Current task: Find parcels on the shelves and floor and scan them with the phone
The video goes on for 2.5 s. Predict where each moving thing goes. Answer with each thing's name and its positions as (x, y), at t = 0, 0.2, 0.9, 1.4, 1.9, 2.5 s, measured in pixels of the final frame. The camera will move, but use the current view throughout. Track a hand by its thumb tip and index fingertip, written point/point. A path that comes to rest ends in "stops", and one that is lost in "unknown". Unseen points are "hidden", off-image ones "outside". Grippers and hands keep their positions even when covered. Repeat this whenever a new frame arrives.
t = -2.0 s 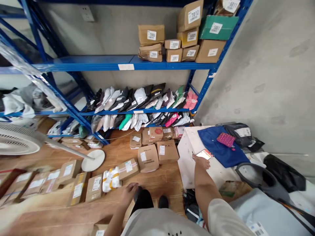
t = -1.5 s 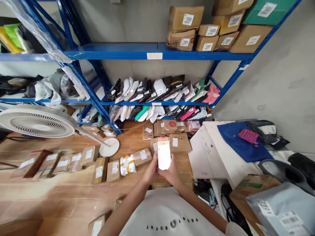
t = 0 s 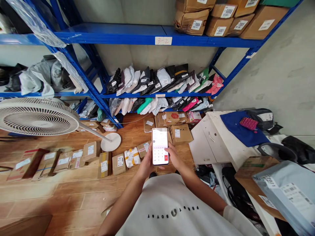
smartphone: (160, 146) (160, 147) (161, 146) (160, 144) (159, 143) (166, 142)
left hand: (151, 147)/(155, 139) (151, 147)/(155, 139) (158, 152)/(154, 139) (154, 156)/(154, 137) (153, 153)/(154, 137) (164, 150)/(165, 139)
right hand: (165, 149)/(160, 144) (166, 150)/(161, 146) (166, 151)/(162, 145) (165, 148)/(161, 143) (164, 142)/(160, 144) (178, 137)/(161, 135)

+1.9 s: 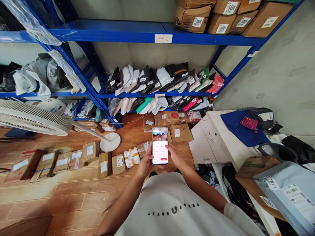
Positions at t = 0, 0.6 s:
smartphone: (160, 146) (167, 145)
left hand: (154, 156)/(155, 140) (165, 154)/(165, 142)
right hand: (165, 145)/(161, 146) (179, 140)/(162, 137)

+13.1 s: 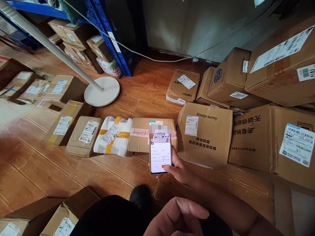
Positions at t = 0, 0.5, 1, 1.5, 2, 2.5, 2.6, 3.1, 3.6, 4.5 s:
smartphone: (160, 152) (159, 155) (110, 161) (35, 169) (70, 146) (70, 144) (70, 144) (69, 141) (42, 142) (36, 146)

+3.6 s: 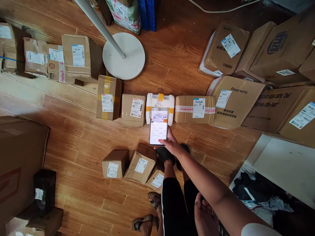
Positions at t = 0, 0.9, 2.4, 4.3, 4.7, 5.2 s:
smartphone: (158, 128) (152, 130) (156, 124) (147, 187) (302, 222) (127, 132)
left hand: (197, 198)/(200, 194) (197, 193)/(200, 189) (200, 191)/(202, 187) (177, 216)/(181, 211) outside (106, 196)/(109, 190)
right hand: (158, 141)/(160, 124) (150, 146)/(154, 129) (152, 136)/(160, 119) (153, 230)/(150, 175) unknown

